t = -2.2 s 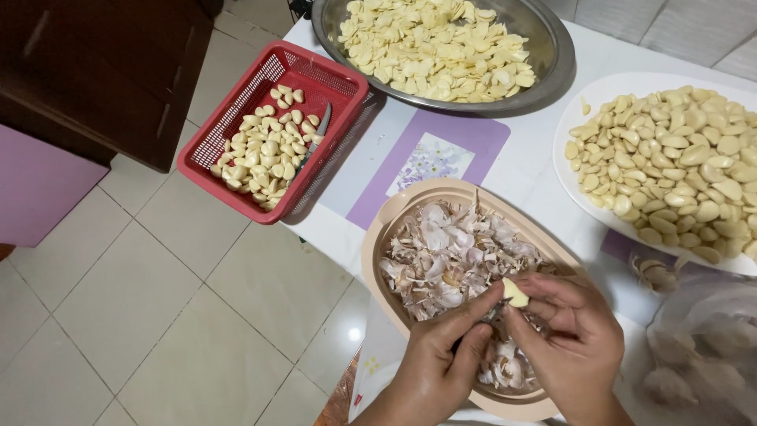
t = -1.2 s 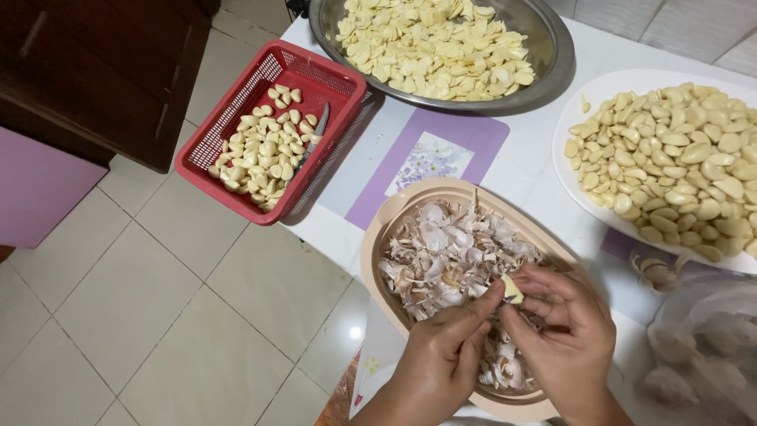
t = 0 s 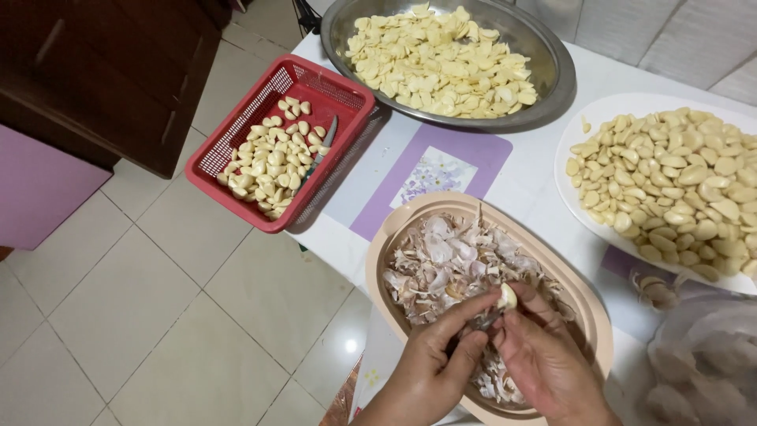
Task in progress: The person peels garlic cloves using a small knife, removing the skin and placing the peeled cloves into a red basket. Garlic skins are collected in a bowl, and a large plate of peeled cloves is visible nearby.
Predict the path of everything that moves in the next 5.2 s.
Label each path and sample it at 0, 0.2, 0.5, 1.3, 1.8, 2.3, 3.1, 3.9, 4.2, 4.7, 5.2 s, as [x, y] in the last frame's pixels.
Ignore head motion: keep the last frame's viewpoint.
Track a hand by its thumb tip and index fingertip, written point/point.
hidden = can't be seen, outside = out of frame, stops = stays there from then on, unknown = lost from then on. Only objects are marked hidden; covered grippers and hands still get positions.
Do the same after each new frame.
small green-handled knife: [473, 324] [469, 327] [466, 329] [450, 322] [423, 304] [440, 302] [462, 296] [484, 306] [468, 307] [466, 321] [466, 315]
plump garlic clove: [507, 297] [506, 299] [504, 294] [495, 291] [481, 286] [447, 240] hidden hidden hidden hidden hidden
partial garlic bulb with stem: [656, 292] [656, 292] [656, 292] [656, 292] [656, 292] [656, 292] [632, 259] [536, 296] [511, 297] [513, 311] [509, 302]
left hand: [477, 341]/[497, 297] [474, 345]/[493, 300] [472, 344]/[490, 299] [456, 335]/[474, 290] [434, 309]/[454, 271] [434, 311]/[453, 279] [466, 307]/[477, 284] [521, 309]/[524, 269] [493, 305]/[492, 280] [498, 336]/[483, 318] [490, 320]/[487, 298]
right hand: [510, 323]/[511, 292] [517, 316]/[515, 292] [512, 316]/[510, 287] [501, 313]/[501, 286] [493, 302]/[489, 278] [460, 260]/[455, 231] [639, 272]/[632, 249] [531, 332]/[544, 269] [515, 320]/[511, 278] [512, 325]/[502, 287] [493, 314]/[492, 291]

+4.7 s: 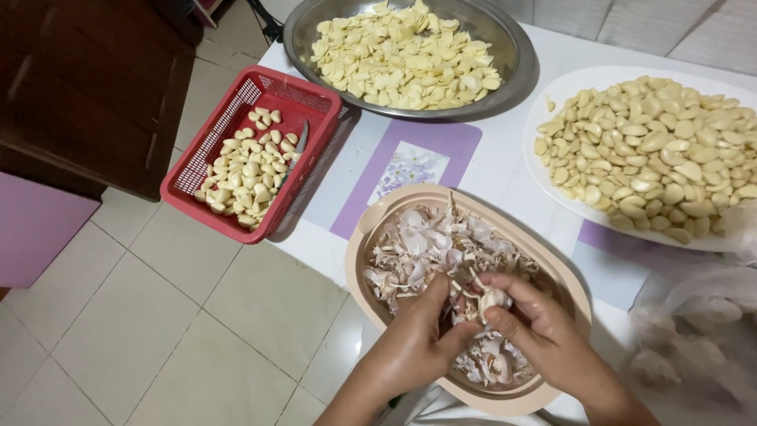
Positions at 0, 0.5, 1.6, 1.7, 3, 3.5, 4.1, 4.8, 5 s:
small green-handled knife: [445, 317] [444, 311] [433, 312] [432, 308] [397, 286] [374, 262] [427, 276] [404, 272] [419, 292]
partial garlic bulb with stem: [493, 303] [487, 295] [505, 297] [511, 298] [538, 296] [457, 303] [462, 306] [490, 295] [504, 296]
slender garlic clove: hidden hidden [479, 310] [478, 307] hidden hidden hidden hidden [448, 287]
left hand: [476, 329]/[461, 313] [466, 314]/[462, 293] [467, 304]/[471, 294] [464, 301]/[468, 296] [413, 273]/[438, 268] [394, 245]/[402, 228] [426, 289]/[436, 276] [406, 282]/[418, 268] [439, 301]/[443, 280]
right hand: [492, 317]/[481, 281] [474, 308]/[472, 285] [485, 297]/[484, 288] [488, 294]/[483, 286] [503, 297]/[496, 282] [448, 299]/[429, 285] [448, 321]/[445, 297] [466, 309]/[458, 290] [469, 309]/[468, 279]

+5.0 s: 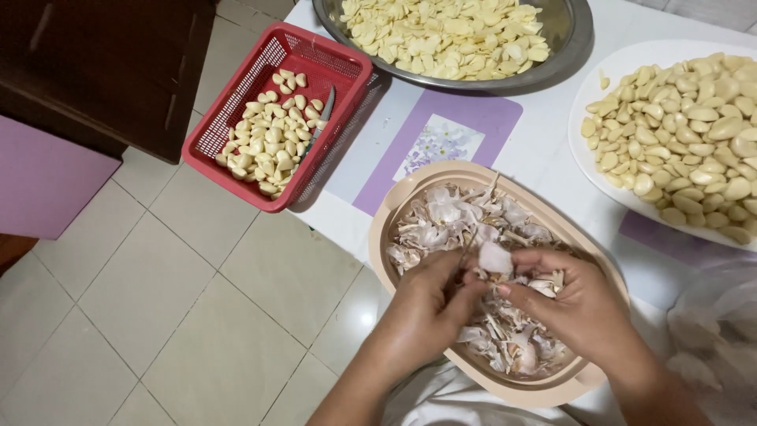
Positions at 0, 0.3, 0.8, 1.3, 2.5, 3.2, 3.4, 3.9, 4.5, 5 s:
small green-handled knife: [455, 277] [463, 280] [469, 284] [445, 274] [494, 308] [493, 314] [469, 290] [493, 304] [489, 302] [482, 294]
partial garlic bulb with stem: [545, 285] [559, 285] [559, 286] [575, 294] [575, 301] [568, 302] [582, 295] [572, 296] stops
slender garlic clove: [485, 272] [499, 275] [505, 280] [480, 272] [527, 279] [519, 270] [531, 273] [528, 275] stops
left hand: [478, 288]/[482, 266] [484, 291]/[490, 293] [499, 298]/[508, 276] [478, 285]/[483, 265] [514, 317]/[528, 275] [502, 292]/[514, 265] [474, 271]/[480, 245] [512, 314]/[519, 262] [507, 312]/[522, 277] [501, 297]/[517, 268]
right hand: [505, 297]/[504, 264] [521, 292]/[519, 259] [520, 297]/[527, 278] [536, 290]/[525, 274] [528, 295]/[529, 268] [521, 288]/[529, 265] [541, 283]/[542, 262] [536, 289]/[529, 262] [538, 293]/[525, 272] [531, 296]/[533, 270]

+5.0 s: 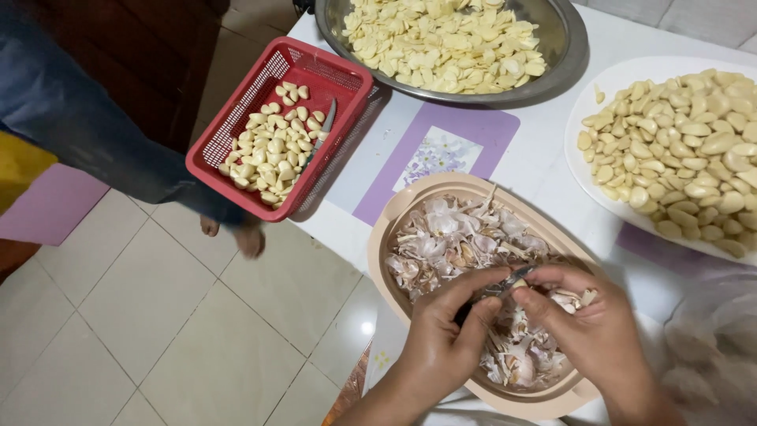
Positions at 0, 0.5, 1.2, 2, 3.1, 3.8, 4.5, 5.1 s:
small green-handled knife: [475, 301] [481, 310] [500, 321] [493, 310] [467, 274] [389, 238] [484, 277] [480, 288]
partial garlic bulb with stem: [568, 301] [566, 296] [563, 302] [569, 304] [573, 304] [534, 296] [529, 290] [512, 298]
slender garlic clove: [518, 285] [511, 280] [515, 282] [524, 272] [530, 276] [413, 222] hidden hidden
left hand: [494, 304]/[509, 275] [487, 298]/[497, 271] [504, 336]/[518, 308] [496, 323]/[518, 280] [467, 290]/[483, 245] [414, 233]/[414, 219] [508, 287]/[505, 279] [484, 301]/[495, 291]
right hand: [524, 302]/[526, 278] [521, 294]/[519, 262] [527, 287]/[513, 271] [538, 278]/[528, 263] [538, 288]/[534, 262] [539, 284]/[517, 257] [521, 316]/[514, 258] [509, 330]/[531, 238]

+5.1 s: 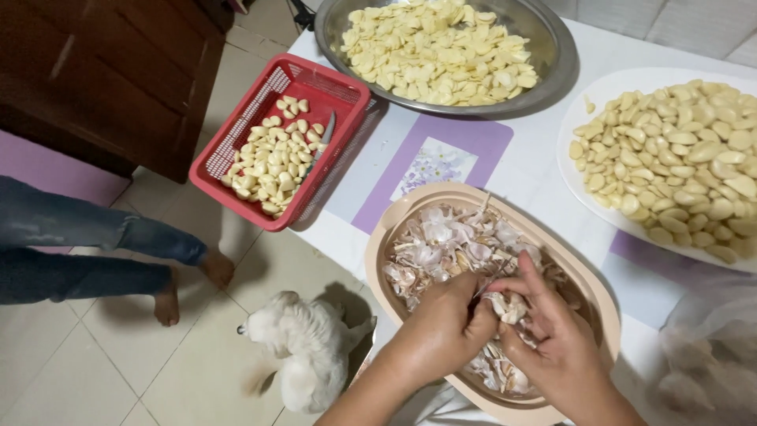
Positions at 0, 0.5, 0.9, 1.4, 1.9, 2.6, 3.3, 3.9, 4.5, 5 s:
small green-handled knife: [475, 298] [451, 309] [457, 308] [496, 314] [496, 314] [488, 322] [475, 296] [490, 310] stops
partial garlic bulb with stem: [507, 308] [522, 300] [547, 315] [565, 313] [562, 315] [554, 311] [564, 309] [566, 315] stops
small garlic clove: hidden [483, 282] [505, 295] [532, 292] [530, 287] [518, 279] [533, 288] [531, 296] stops
left hand: [480, 311]/[491, 301] [472, 287]/[480, 287] [488, 297]/[492, 293] [510, 321]/[523, 287] [511, 323]/[526, 287] [501, 304]/[514, 281] [487, 306]/[493, 278] [508, 327]/[520, 290] [504, 309]/[520, 283] [508, 321]/[521, 290]
right hand: [506, 340]/[526, 249] [502, 312]/[497, 276] [514, 313]/[510, 281] [532, 307]/[533, 279] [528, 307]/[531, 280] [516, 294]/[527, 276] [543, 303]/[535, 275] [528, 310]/[526, 288] stops

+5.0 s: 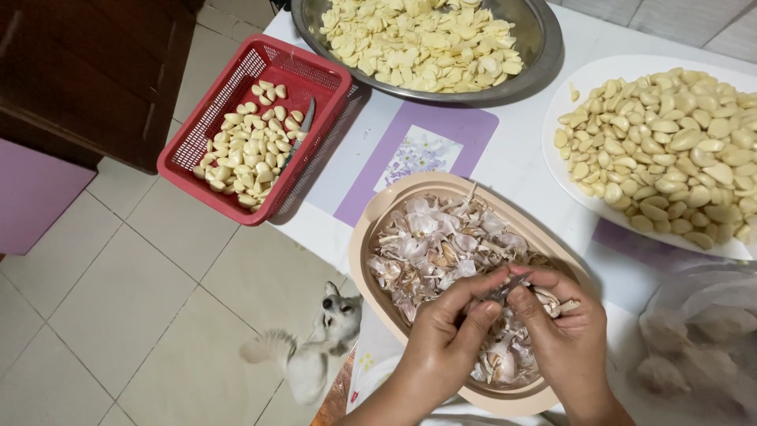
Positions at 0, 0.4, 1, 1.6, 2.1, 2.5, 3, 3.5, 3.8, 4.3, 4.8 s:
small green-handled knife: [480, 301] [482, 298] [486, 302] [480, 296] [450, 290] [465, 300] [473, 310] [475, 307] [472, 314] [475, 312] [459, 296]
small garlic clove: [515, 282] [514, 279] [518, 282] [508, 284] [520, 277] [514, 278] [507, 291] [509, 292] [508, 293] [515, 297] [507, 288]
left hand: [494, 311]/[508, 280] [497, 307]/[505, 273] [497, 314]/[509, 278] [489, 300]/[499, 274] [450, 277]/[458, 251] [483, 314]/[486, 271] [485, 321]/[501, 282] [488, 314]/[504, 288] [481, 305]/[498, 285] [491, 321]/[506, 294] [467, 307]/[476, 276]
right hand: [511, 295]/[510, 276] [512, 293]/[518, 275] [516, 296]/[514, 277] [501, 294]/[508, 274] [521, 291]/[521, 264] [522, 292]/[516, 268] [518, 305]/[513, 280] [520, 306]/[512, 281] [522, 300]/[513, 279] [514, 308]/[512, 281] [508, 301]/[506, 276]

